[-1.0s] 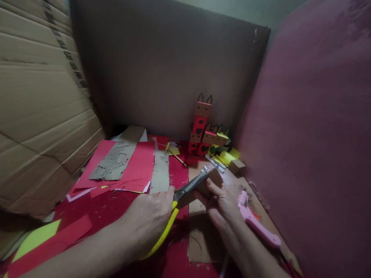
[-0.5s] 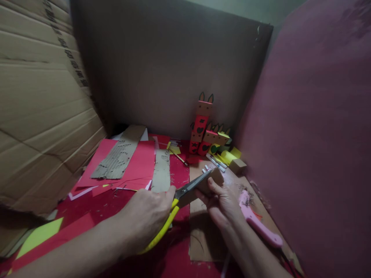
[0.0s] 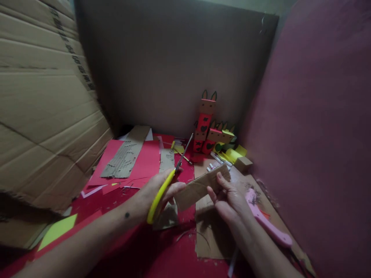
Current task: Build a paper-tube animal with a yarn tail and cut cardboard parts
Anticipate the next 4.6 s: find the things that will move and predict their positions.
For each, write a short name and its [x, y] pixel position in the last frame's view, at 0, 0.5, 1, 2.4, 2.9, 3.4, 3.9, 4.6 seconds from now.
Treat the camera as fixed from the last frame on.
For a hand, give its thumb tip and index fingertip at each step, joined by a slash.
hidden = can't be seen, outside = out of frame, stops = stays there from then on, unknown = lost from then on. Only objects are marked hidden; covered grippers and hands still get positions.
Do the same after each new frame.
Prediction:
yellow and red handled scissors: [177, 170] [179, 174] [171, 177] [172, 191] [172, 185] [172, 180] [174, 185] [173, 190]
folded brown cardboard strip: [202, 187] [203, 185] [217, 178] [215, 179] [214, 179] [208, 182] [202, 188] [200, 190]
left hand: [184, 184]/[179, 185] [186, 194]/[184, 175] [170, 191]/[176, 176] [166, 201]/[167, 202] unknown
right hand: [216, 174]/[221, 172] [206, 181]/[209, 177] [209, 180]/[215, 176] [209, 179]/[214, 176] [209, 179]/[213, 177] [204, 183]/[207, 180] [198, 189]/[198, 183] [211, 179]/[213, 175]

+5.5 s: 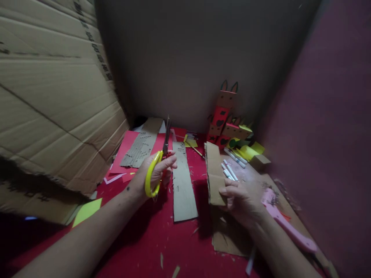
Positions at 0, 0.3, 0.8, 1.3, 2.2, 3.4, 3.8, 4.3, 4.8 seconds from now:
yellow and red handled scissors: [164, 151] [185, 170] [192, 174] [193, 182] [192, 183] [191, 186] [194, 186] [192, 187] [194, 190]
folded brown cardboard strip: [215, 174] [223, 173] [224, 180] [227, 181] [247, 174] [244, 175] [242, 176] [238, 178] [237, 178]
left hand: [177, 156]/[176, 154] [199, 186]/[194, 173] [199, 196]/[199, 179] [197, 195]/[201, 180] [184, 192]/[193, 172] [182, 193]/[182, 194] [185, 195]/[191, 184] [179, 197]/[185, 196] [184, 200]/[186, 200]
right hand: [221, 192]/[215, 186] [219, 188]/[216, 180] [210, 191]/[205, 185] [213, 189]/[213, 184] [232, 174]/[236, 170] [230, 176]/[234, 171] [227, 178]/[228, 171] [225, 180]/[228, 175] [224, 181]/[227, 176]

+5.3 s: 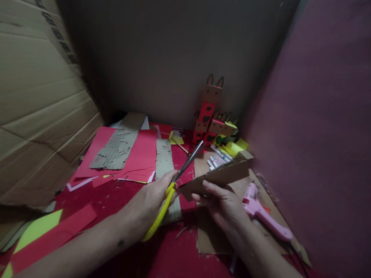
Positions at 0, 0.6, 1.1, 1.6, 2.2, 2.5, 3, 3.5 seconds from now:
yellow and red handled scissors: [176, 179] [179, 182] [177, 186] [177, 189] [174, 186] [176, 191] [176, 194] [176, 195]
folded brown cardboard strip: [216, 179] [204, 183] [212, 177] [209, 180] [208, 179] [208, 181] stops
left hand: [179, 192]/[183, 181] [175, 197]/[183, 180] [172, 199]/[173, 195] [162, 209]/[167, 203] [168, 201]/[169, 199] [165, 210]/[168, 207] [162, 209]/[167, 209] [164, 213]/[166, 213]
right hand: [204, 183]/[207, 177] [211, 177]/[215, 173] [218, 172]/[220, 168] [215, 174]/[219, 172] [215, 174]/[220, 170] [213, 175]/[215, 167] stops

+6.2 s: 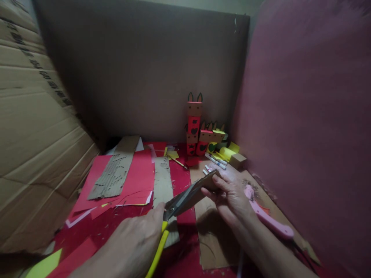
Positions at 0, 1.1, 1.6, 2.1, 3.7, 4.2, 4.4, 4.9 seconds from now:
yellow and red handled scissors: [168, 215] [178, 207] [173, 203] hidden [171, 184] [178, 194] [177, 196] [179, 201]
folded brown cardboard strip: [192, 197] [194, 200] [192, 198] [193, 201] [188, 204] [188, 208] stops
left hand: [161, 229]/[166, 220] [165, 220]/[170, 215] [171, 219]/[174, 205] unknown

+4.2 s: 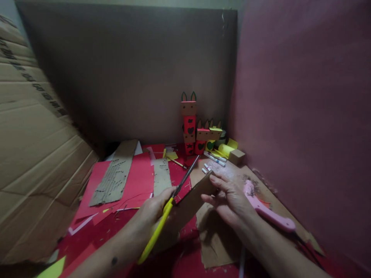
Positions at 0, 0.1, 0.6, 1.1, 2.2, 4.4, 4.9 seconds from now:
yellow and red handled scissors: [174, 195] [174, 197] [177, 202] [179, 207] [163, 187] [166, 191] [176, 199]
folded brown cardboard strip: [185, 208] [186, 208] [187, 208] [190, 208] [185, 208] [208, 168] [213, 174]
left hand: [182, 211]/[180, 211] [180, 219]/[184, 205] [180, 215]/[186, 206] [174, 220]/[178, 219] [172, 199]/[171, 191] [165, 203]/[168, 200] [170, 214]/[174, 209]
right hand: [210, 177]/[212, 172] [211, 176]/[212, 172] [209, 177]/[211, 177] [209, 179]/[209, 179] [212, 176]/[215, 176] [199, 174]/[204, 167] [201, 179]/[206, 174]

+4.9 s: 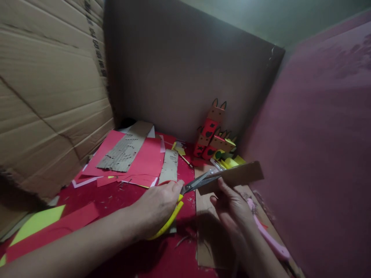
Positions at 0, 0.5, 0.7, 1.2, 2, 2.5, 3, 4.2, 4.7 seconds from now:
yellow and red handled scissors: [185, 189] [185, 190] [185, 191] [179, 181] [184, 187] [184, 187] [183, 188] [179, 182] [185, 189]
left hand: [177, 201]/[180, 198] [175, 203]/[177, 203] [175, 203]/[176, 203] [174, 197]/[176, 191] [179, 198]/[183, 189] [177, 198]/[182, 192] [173, 198]/[178, 195] [168, 195]/[170, 192] [177, 199]/[177, 198]

